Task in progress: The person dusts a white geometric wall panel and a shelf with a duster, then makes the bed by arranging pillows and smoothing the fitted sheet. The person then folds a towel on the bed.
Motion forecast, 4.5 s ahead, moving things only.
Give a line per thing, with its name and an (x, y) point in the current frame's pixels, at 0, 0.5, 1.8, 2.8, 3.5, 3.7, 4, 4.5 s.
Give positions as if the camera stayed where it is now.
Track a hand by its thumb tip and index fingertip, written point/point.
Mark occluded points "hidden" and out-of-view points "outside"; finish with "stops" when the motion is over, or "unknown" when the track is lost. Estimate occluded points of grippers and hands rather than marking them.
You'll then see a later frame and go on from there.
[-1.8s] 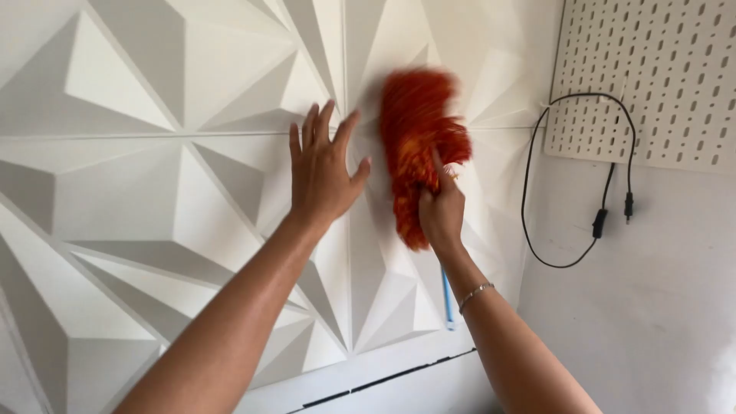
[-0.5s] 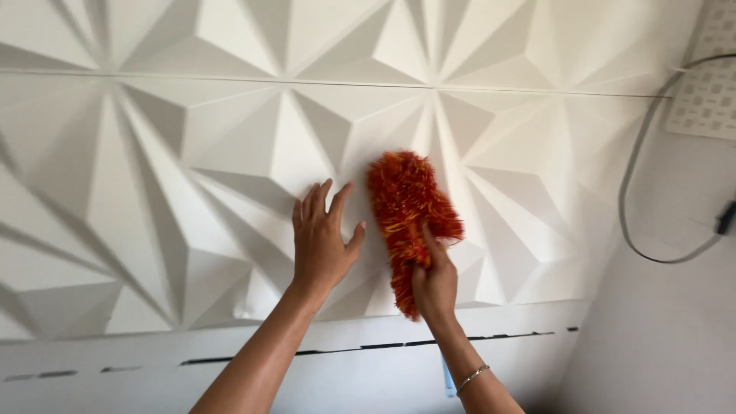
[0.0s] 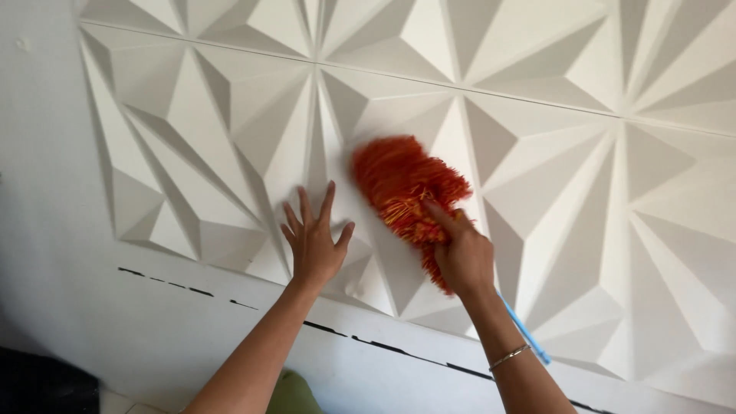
red and orange duster with blue handle: (414, 207) (347, 178) (186, 208) (385, 250) (415, 140) outside outside outside
left hand: (351, 225)/(331, 184) (280, 213)/(262, 180) (169, 222)/(159, 208) (357, 242)/(349, 202) (381, 209)/(356, 191) (405, 88)/(373, 71) outside outside
right hand: (442, 240)/(425, 204) (367, 201)/(352, 182) (210, 207)/(190, 196) (397, 287)/(392, 248) (465, 110)/(463, 107) outside/(485, 2) outside outside

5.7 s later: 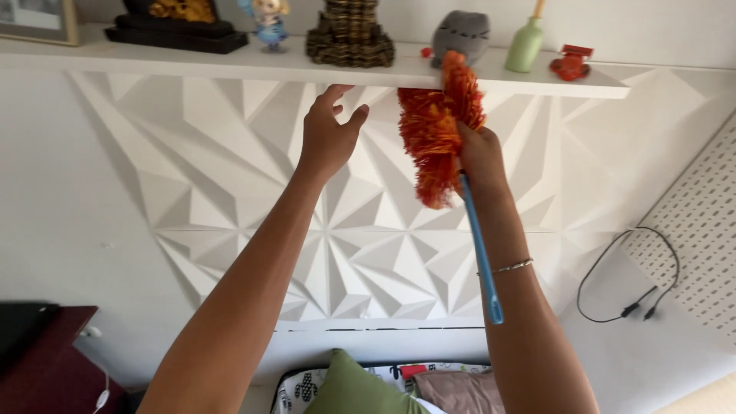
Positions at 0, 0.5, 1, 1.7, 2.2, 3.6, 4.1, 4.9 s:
red and orange duster with blue handle: (439, 138) (329, 141) (181, 139) (93, 132) (287, 131) (550, 147) (395, 141) (129, 128)
left hand: (363, 107)/(350, 86) (216, 109)/(208, 84) (77, 109)/(66, 79) (19, 99)/(17, 69) (239, 117)/(228, 83) (463, 118)/(439, 92) (340, 114)/(319, 89) (37, 146)/(20, 108)
right hand: (444, 119)/(441, 129) (319, 121)/(320, 130) (199, 128)/(197, 139) (94, 118)/(113, 127) (284, 112)/(295, 118) (562, 136)/(569, 154) (411, 133)/(409, 131) (121, 118)/(142, 118)

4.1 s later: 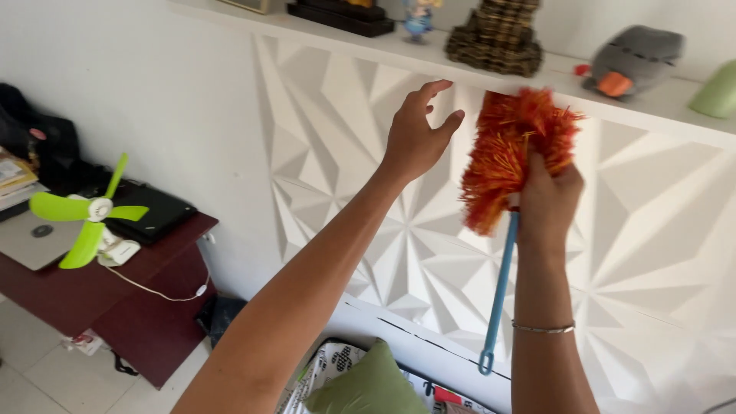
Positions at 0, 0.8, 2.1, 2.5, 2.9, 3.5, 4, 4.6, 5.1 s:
red and orange duster with blue handle: (509, 155) (279, 85) (155, 127) (99, 133) outside (24, 219) (44, 229) (42, 231) hidden
left hand: (459, 113)/(447, 85) (217, 85)/(215, 55) (137, 133)/(158, 123) (96, 153)/(115, 143) outside/(5, 143) (23, 238)/(39, 235) (39, 254)/(54, 248) (88, 283)/(112, 283) (149, 375)/(174, 370)
right hand: (531, 151)/(530, 148) (276, 76)/(290, 80) (180, 157)/(184, 147) (106, 168)/(121, 151) outside/(16, 152) (44, 252)/(55, 236) (56, 257)/(68, 246) (68, 284)/(103, 284) (123, 374)/(164, 377)

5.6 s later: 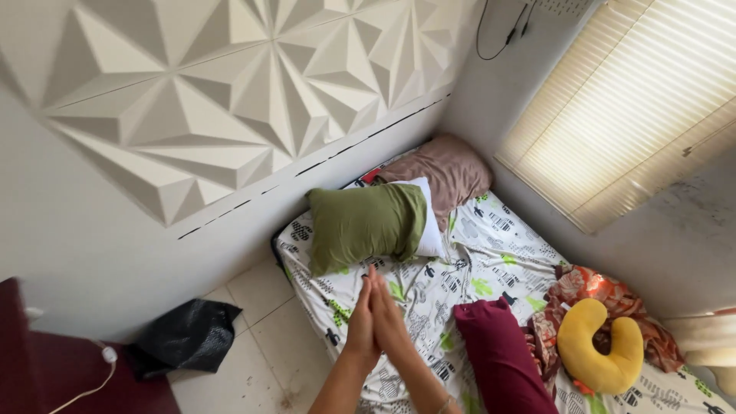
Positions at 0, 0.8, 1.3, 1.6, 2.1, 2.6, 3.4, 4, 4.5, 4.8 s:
pillow in green pillowcase: (371, 225) (371, 225) (359, 230) (362, 230) (461, 248) (467, 254) (455, 252) (450, 258) (448, 250) (452, 256)
left hand: (362, 289)/(361, 276) (400, 230)/(400, 224) (405, 255)/(398, 242) (416, 261)/(392, 242) (425, 232)/(420, 230) (458, 265)/(455, 272) (464, 250)/(478, 253) (449, 249)/(460, 249) (449, 256)/(454, 253) (451, 244)/(459, 241)
right hand: (372, 284)/(369, 274) (397, 228)/(394, 225) (407, 225)/(418, 228) (410, 229)/(409, 241) (432, 271)/(434, 259) (464, 249)/(462, 255) (451, 269)/(456, 255) (425, 279)/(432, 264) (446, 253)/(447, 257) (429, 275)/(460, 252)

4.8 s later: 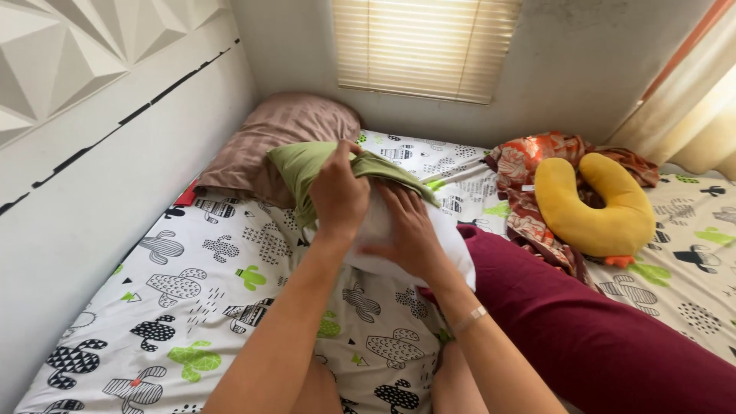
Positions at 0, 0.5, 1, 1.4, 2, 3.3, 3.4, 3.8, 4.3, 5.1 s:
pillow in green pillowcase: (368, 198) (368, 206) (360, 207) (364, 201) (355, 208) (310, 219) (317, 220) (288, 221) (273, 252) (192, 276)
left hand: (351, 174)/(360, 157) (333, 202)/(337, 185) (325, 221)/(320, 215) (347, 220)/(344, 216) (386, 190)/(391, 173) (403, 270)/(414, 261) (403, 277)/(416, 270) (242, 218)/(288, 251) (249, 277)/(256, 290) (141, 381)/(86, 397)
right hand: (355, 256)/(375, 181) (424, 229)/(422, 211) (392, 217)/(391, 205) (349, 232)/(346, 225) (365, 260)/(366, 250) (337, 234)/(342, 214) (334, 239)/(336, 218) (349, 276)/(339, 254) (313, 257)/(341, 227) (209, 323)/(218, 275)

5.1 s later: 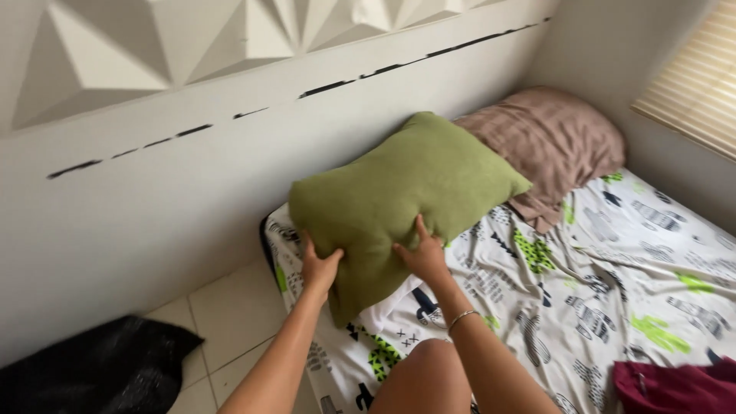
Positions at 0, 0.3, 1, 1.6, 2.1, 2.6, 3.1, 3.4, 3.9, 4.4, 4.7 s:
pillow in green pillowcase: (403, 201) (412, 197) (411, 216) stops
white cactus-print fitted sheet: (541, 305) (541, 305) (470, 339) (387, 303) (370, 269) (295, 261) (310, 264) (305, 264) (291, 266) (283, 265) (282, 266)
left hand: (341, 251)/(305, 235) (346, 266)/(310, 238) (276, 246)/(273, 243) (283, 235)/(292, 236) (266, 207)/(285, 218) (282, 224)/(285, 231) (277, 226)/(285, 233) (269, 224)/(281, 239) (269, 223)/(281, 238) (266, 218)/(277, 220) (271, 216)/(280, 227)
right hand: (394, 246)/(419, 214) (400, 257)/(424, 225) (283, 258)/(282, 243) (275, 245)/(279, 237) (255, 242)/(250, 235) (259, 235)/(254, 231) (278, 239)/(275, 225) (278, 244)/(279, 229) (277, 228)/(280, 217) (267, 229)/(283, 217) (270, 223)/(285, 223)

